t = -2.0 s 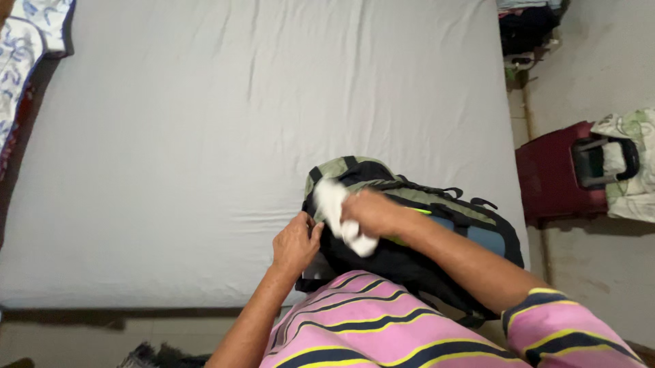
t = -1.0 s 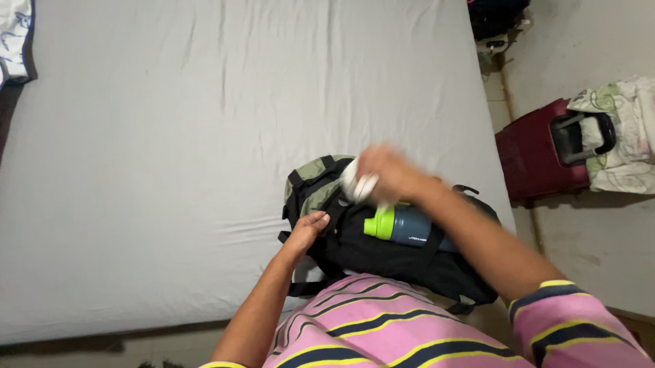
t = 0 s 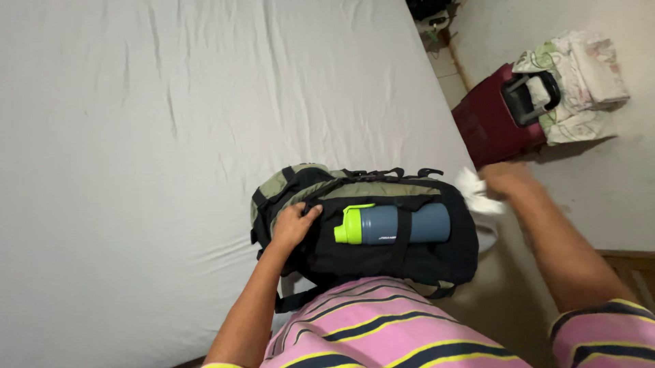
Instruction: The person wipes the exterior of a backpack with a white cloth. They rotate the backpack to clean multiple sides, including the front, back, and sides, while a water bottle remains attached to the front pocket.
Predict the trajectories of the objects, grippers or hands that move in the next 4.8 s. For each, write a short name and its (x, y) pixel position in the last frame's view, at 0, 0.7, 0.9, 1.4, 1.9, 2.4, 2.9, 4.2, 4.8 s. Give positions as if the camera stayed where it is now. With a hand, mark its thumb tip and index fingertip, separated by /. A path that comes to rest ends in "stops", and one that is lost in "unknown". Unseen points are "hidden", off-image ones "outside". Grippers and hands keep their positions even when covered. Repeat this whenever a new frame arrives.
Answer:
white cloth: (476, 192) (319, 206) (413, 190) (382, 208) (473, 202) (452, 290) (389, 268) (470, 198) (472, 208)
left hand: (320, 206)/(306, 215) (315, 212)/(315, 211) (322, 210)/(314, 221) (323, 206)/(315, 220) (323, 205)/(317, 218) (325, 206)/(311, 220) (323, 203)/(313, 214) (321, 231)/(314, 246) (318, 238)/(312, 249)
right hand: (487, 192)/(476, 181) (325, 207)/(319, 204) (426, 190)/(415, 184) (390, 230)/(369, 214) (488, 207)/(479, 187) (473, 307)/(453, 286) (377, 293)/(368, 282) (489, 203)/(477, 191) (479, 192)/(471, 186)

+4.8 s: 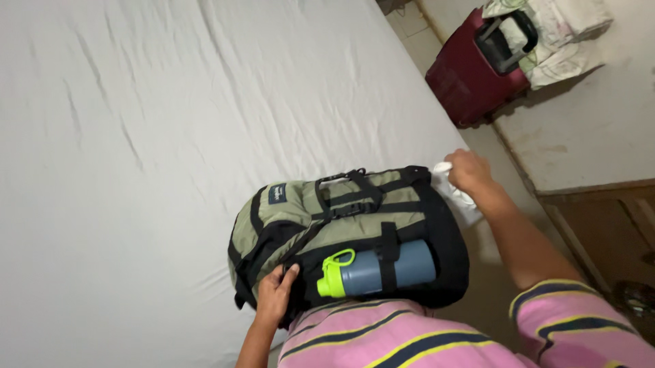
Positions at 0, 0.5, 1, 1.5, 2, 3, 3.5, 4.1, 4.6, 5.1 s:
green and black backpack: (348, 238) (344, 249) (336, 253) (332, 246) (281, 242) (279, 235) (271, 235) (277, 220) (281, 222) (289, 223)
white cloth: (452, 189) (407, 174) (403, 186) (385, 164) (373, 181) (203, 239) (187, 323) (131, 243) (190, 314) (230, 324)
left hand: (295, 268)/(293, 280) (285, 272)/(280, 287) (221, 233)/(228, 248) (215, 272)/(237, 273) (194, 293)/(207, 294) (211, 298)/(198, 291) (230, 305)/(196, 295) (238, 315)/(233, 322) (243, 311)/(258, 301) (259, 307)/(270, 297)
right hand: (456, 171)/(447, 165) (398, 184)/(409, 175) (395, 200)/(407, 199) (368, 176)/(380, 178) (355, 188)/(368, 195) (217, 266)/(199, 250) (218, 326)/(196, 330) (156, 244)/(139, 242) (199, 312)/(186, 301) (255, 326)/(247, 327)

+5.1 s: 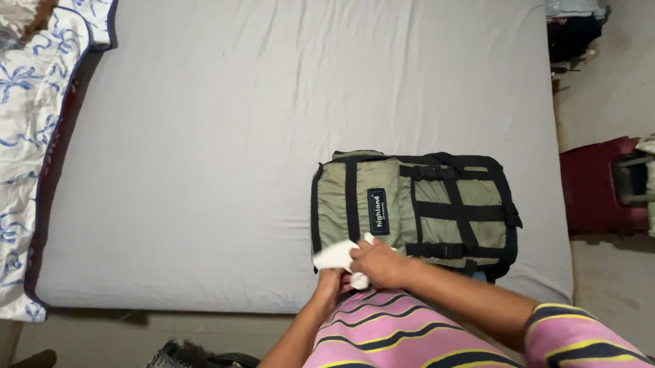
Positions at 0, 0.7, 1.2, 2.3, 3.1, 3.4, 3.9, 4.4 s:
green and black backpack: (412, 215) (388, 206) (391, 212) (391, 211) (413, 208) (409, 204) (406, 198) (407, 199)
white cloth: (343, 258) (373, 251) (366, 194) (390, 180) (432, 152) (405, 152) (433, 132) (476, 142)
left hand: (344, 262)/(352, 260) (346, 251)/(354, 263) (344, 254)/(349, 272) (342, 251)/(346, 269) (368, 221)/(359, 222) (383, 213)/(365, 176) (378, 213)/(362, 176) (373, 214)/(359, 176)
right hand: (364, 273)/(355, 269) (389, 277)/(381, 276) (370, 191)/(363, 188) (377, 202)/(375, 188) (419, 170)/(428, 139) (410, 155)/(410, 155) (429, 149)/(437, 139) (477, 156)/(479, 150)

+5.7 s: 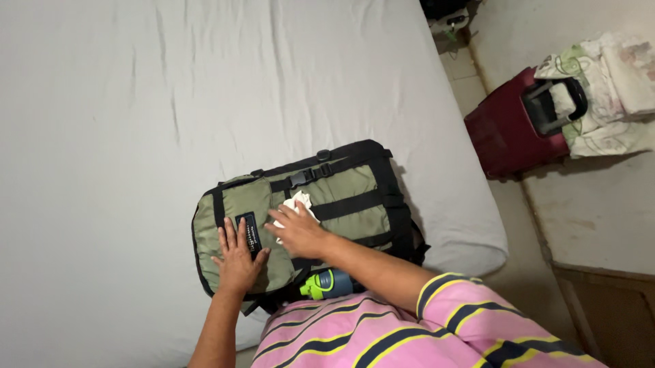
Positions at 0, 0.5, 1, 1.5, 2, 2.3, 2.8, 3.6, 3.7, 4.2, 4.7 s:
white cloth: (297, 210) (379, 181) (378, 181) (322, 228) (362, 215) (342, 229) (376, 209) (373, 206) (372, 207) (368, 237) (368, 178)
left hand: (270, 251)/(242, 219) (271, 252)/(244, 220) (269, 250)/(242, 219) (306, 266)/(309, 248) (317, 262)/(312, 242) (307, 253)/(303, 237) (308, 255)/(304, 239) (333, 225)/(327, 220) (344, 210)/(339, 213) (353, 198)/(343, 199) (346, 208)/(339, 211)
right hand: (286, 237)/(274, 219) (378, 190)/(378, 176) (376, 196)/(374, 190) (325, 256)/(315, 239) (360, 231)/(360, 214) (351, 258)/(339, 244) (372, 231)/(370, 215) (370, 205)/(380, 193) (369, 205)/(376, 196) (363, 244)/(355, 228) (360, 193)/(362, 169)

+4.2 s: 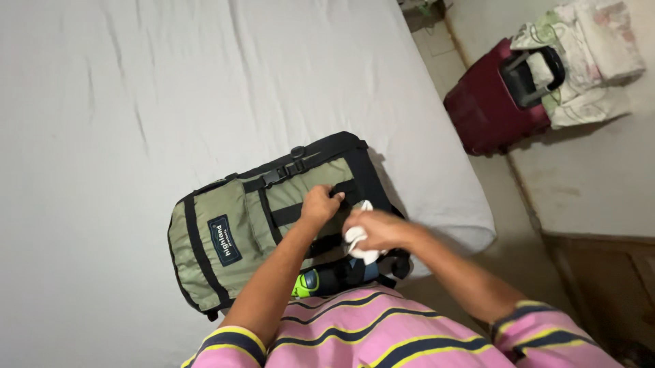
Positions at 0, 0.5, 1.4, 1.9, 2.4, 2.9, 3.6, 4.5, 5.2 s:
green and black backpack: (285, 223) (285, 224) (294, 230) (300, 228) (294, 237) (292, 230) (297, 222) (280, 233) (274, 234)
white cloth: (360, 233) (356, 170) (377, 161) (380, 156) (384, 150) (365, 212) (433, 248) (384, 190) (386, 200)
left hand: (343, 193)/(333, 196) (338, 205)/(332, 208) (340, 206)/(335, 208) (343, 205)/(339, 206) (344, 204)/(343, 215) (343, 210)/(335, 215) (327, 225)/(316, 236) (191, 265)/(189, 285) (179, 264)/(179, 283)
right hand: (356, 241)/(346, 225) (350, 187)/(349, 162) (375, 160)/(378, 151) (377, 208)/(370, 203) (383, 136)/(377, 135) (366, 238)/(358, 221) (429, 223)/(425, 231) (376, 171)/(379, 169) (366, 181)/(362, 173)

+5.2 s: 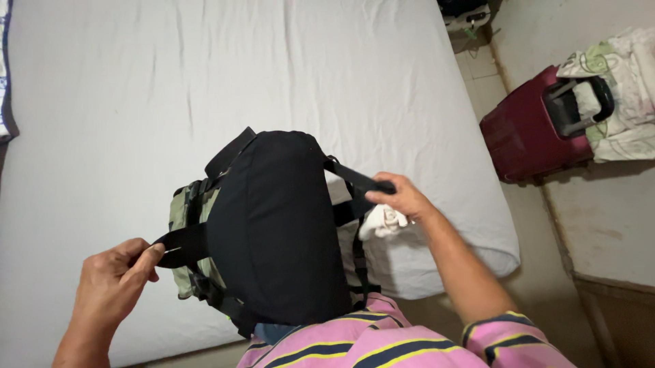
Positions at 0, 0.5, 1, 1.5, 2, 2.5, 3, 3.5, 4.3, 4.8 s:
green and black backpack: (264, 233) (248, 229) (233, 241) (258, 240) (286, 228) (289, 231) (289, 231) (286, 235) (288, 232) (296, 230)
white cloth: (383, 221) (380, 202) (381, 167) (347, 213) (382, 177) (380, 228) (316, 208) (263, 227) (389, 203) (403, 204)
left hand: (158, 246)/(157, 264) (109, 248)/(113, 261) (111, 244)/(119, 259) (246, 201)/(243, 215) (333, 192)/(328, 200) (200, 234)/(203, 232) (186, 274)/(180, 275) (204, 274)/(219, 281) (209, 263)/(229, 267) (198, 274)/(200, 278)
right hand: (366, 197)/(364, 189) (391, 168)/(385, 171) (401, 135)/(389, 142) (333, 220)/(339, 217) (376, 151)/(379, 160) (364, 240)/(370, 226) (330, 236)/(319, 221) (275, 234)/(271, 226) (384, 197)/(398, 193) (398, 194)/(413, 197)

